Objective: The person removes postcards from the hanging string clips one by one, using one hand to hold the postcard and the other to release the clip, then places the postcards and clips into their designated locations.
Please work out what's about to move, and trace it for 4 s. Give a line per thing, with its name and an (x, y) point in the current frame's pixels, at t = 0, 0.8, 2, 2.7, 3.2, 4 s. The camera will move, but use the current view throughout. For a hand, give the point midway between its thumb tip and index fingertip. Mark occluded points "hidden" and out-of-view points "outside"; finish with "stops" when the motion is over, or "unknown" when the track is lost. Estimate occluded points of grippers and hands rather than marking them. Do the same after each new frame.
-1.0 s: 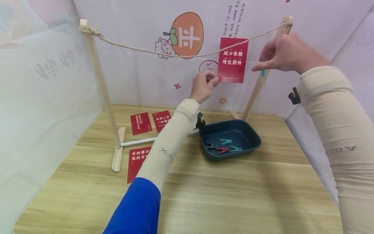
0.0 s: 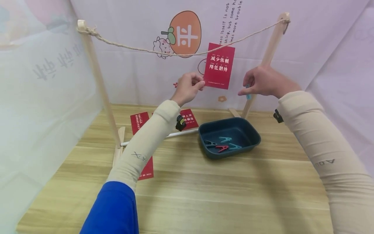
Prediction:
red postcard with white text: (219, 66) (202, 79) (183, 103) (179, 126) (177, 140) (174, 154)
teal clothespin: (249, 96) (240, 106) hidden hidden hidden hidden
left hand: (208, 82) (194, 95) (176, 119) (172, 141) (169, 154) (167, 164)
right hand: (244, 92) (238, 112) (236, 130) (237, 134) (236, 136) (236, 138)

